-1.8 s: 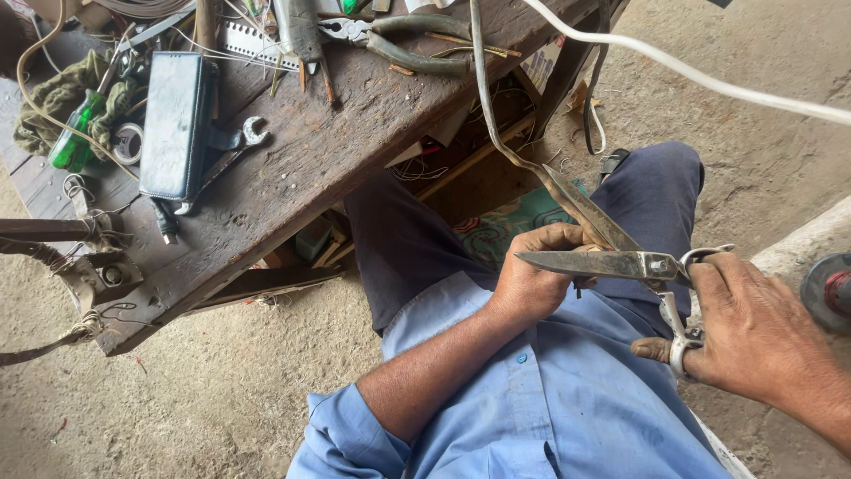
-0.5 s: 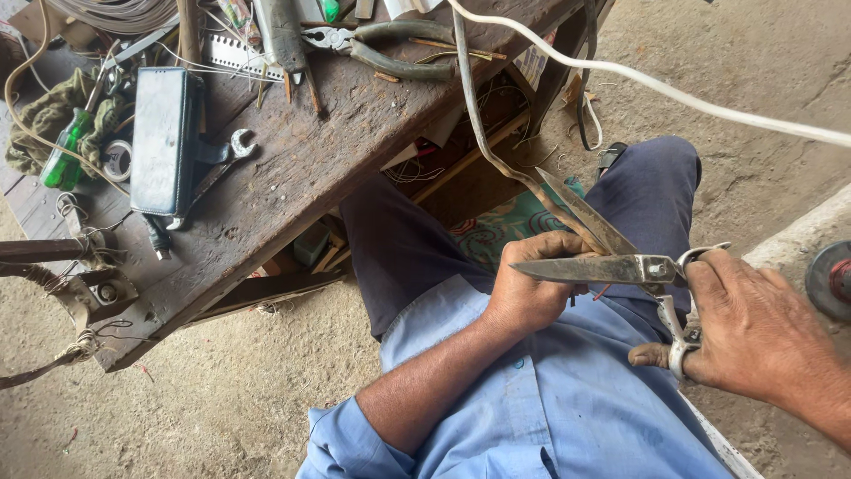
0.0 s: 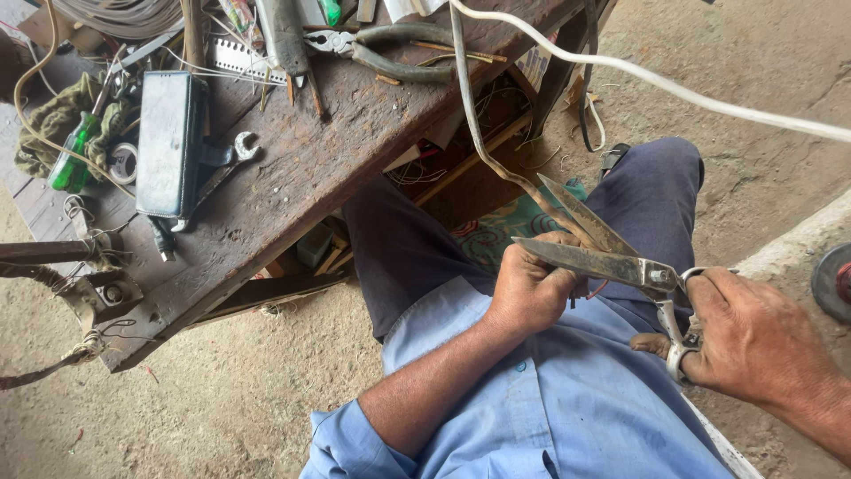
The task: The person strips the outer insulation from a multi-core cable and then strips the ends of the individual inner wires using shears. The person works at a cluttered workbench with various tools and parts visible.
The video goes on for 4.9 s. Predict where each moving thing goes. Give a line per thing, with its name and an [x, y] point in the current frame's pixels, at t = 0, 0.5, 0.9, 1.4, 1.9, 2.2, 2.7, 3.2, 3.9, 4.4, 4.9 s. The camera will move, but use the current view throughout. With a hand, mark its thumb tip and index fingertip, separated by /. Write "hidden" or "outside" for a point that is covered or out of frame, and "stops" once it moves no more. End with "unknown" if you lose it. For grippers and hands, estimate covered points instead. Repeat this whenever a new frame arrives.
large metal shears: [652, 275] [652, 260] [649, 263] [652, 269] [647, 260] [640, 261] [641, 266] [641, 269] stops
left hand: [586, 260]/[596, 263] [591, 253]/[592, 251] [593, 257]/[598, 255] [597, 268]/[603, 266] [595, 257]/[596, 257] [589, 254]/[588, 245] [592, 264]/[596, 255] [589, 261]/[587, 252] [584, 263]/[588, 256] [583, 265]/[584, 257] [580, 263]/[580, 254]
right hand: [665, 339]/[704, 296] [659, 348]/[707, 308] [645, 352]/[700, 284] [641, 356]/[705, 291] [652, 347]/[704, 305] [640, 348]/[699, 292] [635, 347]/[694, 306] [646, 343]/[691, 321] [635, 352]/[690, 306] [627, 348]/[686, 309] [637, 349]/[684, 322]

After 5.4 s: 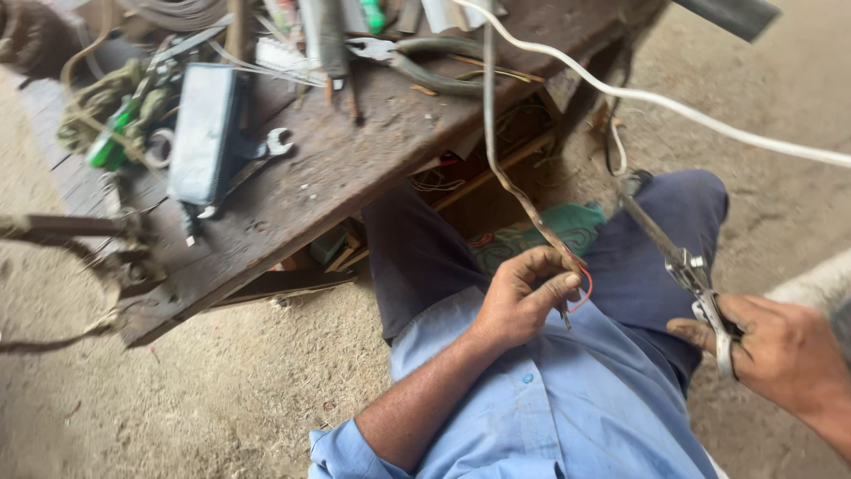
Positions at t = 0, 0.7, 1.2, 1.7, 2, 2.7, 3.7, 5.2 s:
large metal shears: [683, 266] [517, 154] [382, 67] [386, 74] stops
grey multi-core cable: [500, 173] [437, 163] [395, 150] [415, 166] [414, 166] [428, 200] [490, 143] [431, 164]
left hand: [576, 279]/[579, 269] [507, 318]/[514, 305] [455, 286]/[462, 278] [475, 300]/[480, 294] [458, 345]/[476, 325] [396, 388]/[430, 404] [393, 447]/[382, 438] [426, 332]/[456, 328]
right hand: [676, 334]/[724, 326] [533, 205]/[579, 184] [448, 107]/[444, 92] [487, 338]/[476, 322] [561, 261]/[541, 251] [572, 338]/[542, 355] [622, 376]/[618, 354] [525, 339]/[527, 322]

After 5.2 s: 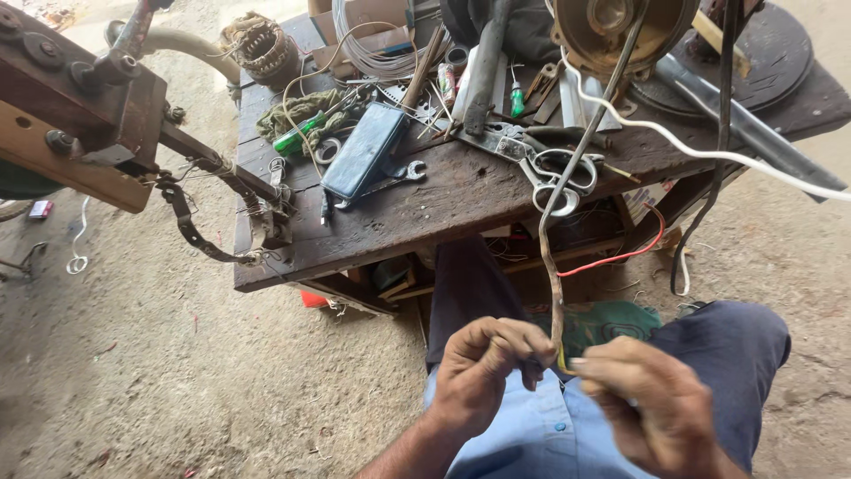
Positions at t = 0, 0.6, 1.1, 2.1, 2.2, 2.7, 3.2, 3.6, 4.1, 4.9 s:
grey multi-core cable: [545, 220] [543, 221] [546, 222] [544, 236] [544, 235] [538, 232] [539, 225] [540, 224] [566, 221] [593, 227]
left hand: [503, 346]/[527, 353] [465, 357]/[485, 363] [545, 401]/[545, 383] [566, 336]/[568, 327] [566, 337]/[569, 325] [559, 356]/[566, 317] [489, 300]/[491, 275] [556, 297]/[548, 266] [562, 307]/[558, 282] [566, 323]/[568, 310]
right hand: [583, 384]/[590, 368] [737, 257]/[745, 239] [576, 359]/[553, 355] [566, 384]/[590, 391] [572, 391]/[591, 394] [577, 385]/[582, 377] [625, 344]/[623, 341] [594, 371]/[597, 363] [589, 356]/[611, 348] [589, 341]/[597, 321]

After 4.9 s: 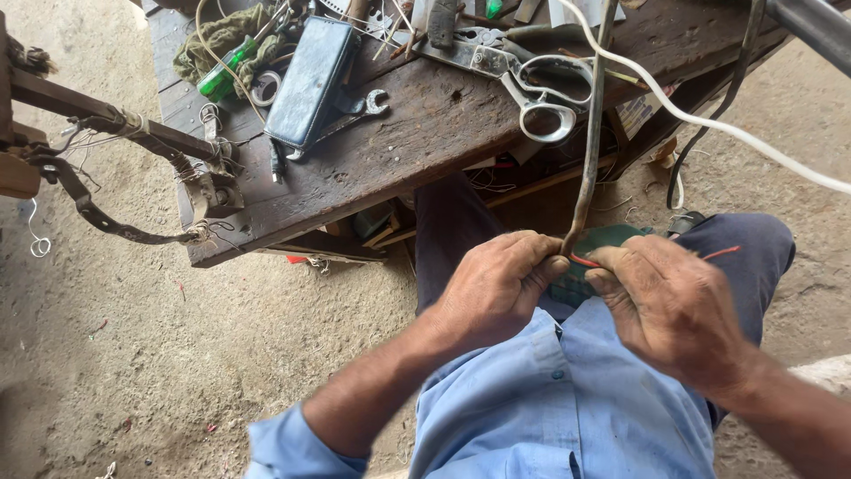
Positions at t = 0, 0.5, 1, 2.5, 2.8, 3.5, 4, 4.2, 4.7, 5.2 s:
grey multi-core cable: [593, 146] [583, 148] [569, 143] [576, 127] [591, 114] [615, 142] [613, 131] [608, 133] [605, 143] [599, 124]
left hand: [565, 264]/[567, 248] [567, 268]/[579, 260] [554, 271]/[568, 266] [553, 263]/[572, 278] [546, 265]/[568, 294] [546, 302]/[540, 333] [491, 245]/[495, 257] [492, 233]/[498, 245] [466, 223]/[472, 238] [451, 204]/[454, 218]
right hand: [591, 279]/[599, 256] [626, 271]/[637, 275] [654, 350]/[665, 336] [601, 342]/[564, 332] [663, 375]/[633, 381] [767, 371]/[829, 363] [836, 350]/outside outside outside outside

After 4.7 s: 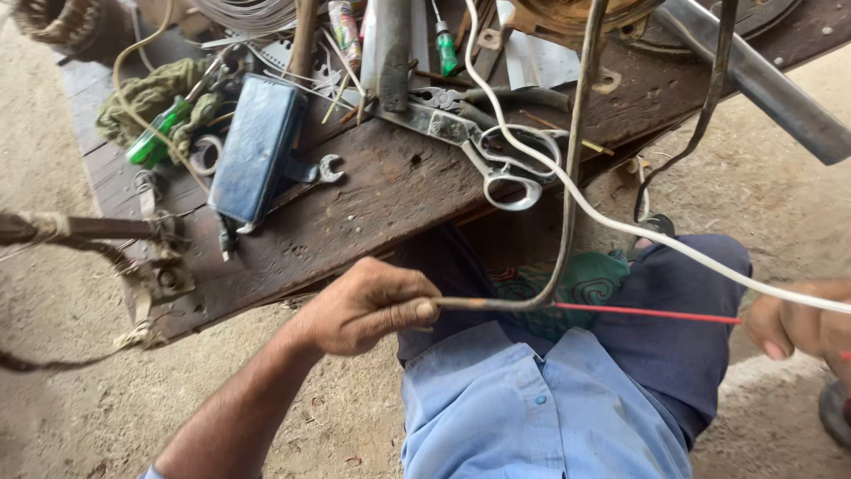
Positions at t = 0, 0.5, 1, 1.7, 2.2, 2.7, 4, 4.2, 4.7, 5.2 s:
grey multi-core cable: [570, 200] [563, 182] [542, 188] [538, 171] [510, 138] [516, 131] [530, 121] [535, 121] [557, 122] [573, 72]
left hand: [434, 309]/[442, 313] [416, 286]/[422, 290] [505, 328]/[526, 330] [512, 289]/[515, 283] [393, 202]/[388, 195] [479, 244]/[461, 191] [480, 213]/[482, 207] [482, 205]/[494, 201] [510, 231]/[521, 233] [519, 218]/[537, 201]
right hand: [821, 355]/outside [831, 224]/[825, 236] [783, 284]/[720, 216] [553, 342]/[547, 340] [690, 297]/[669, 285] [598, 356]/[581, 342] [670, 312]/[645, 305] [648, 292]/[627, 288] [551, 208]/[558, 186] [511, 198]/[505, 163]

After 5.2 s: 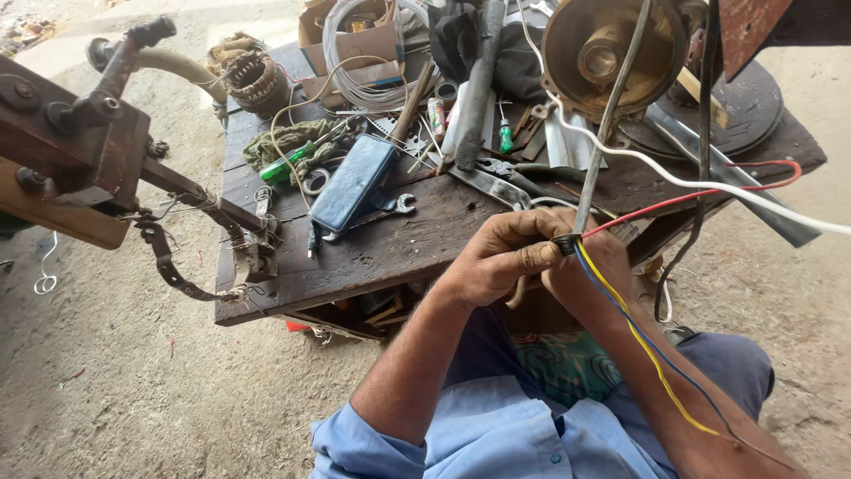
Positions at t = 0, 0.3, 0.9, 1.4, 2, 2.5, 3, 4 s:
large metal shears: [508, 194] [554, 238] [570, 301] [571, 302] [568, 285] [557, 299] [536, 324] [627, 330]
grey multi-core cable: [597, 157] [580, 148] [593, 140] [598, 143] [590, 147] [580, 150] [575, 164] [578, 155]
left hand: [550, 252]/[565, 245] [540, 231]/[544, 212] [564, 204]/[555, 195] [575, 212]/[567, 206] [547, 218]/[545, 216] [527, 217]/[521, 218] [473, 204]/[468, 206] [561, 215]/[531, 207]
right hand: [544, 254]/[542, 225] [569, 291]/[592, 282] [569, 376]/[552, 353] [569, 365]/[541, 345] [580, 351]/[547, 338] [563, 361]/[544, 352] [533, 384]/[542, 389] [612, 369]/[646, 366]

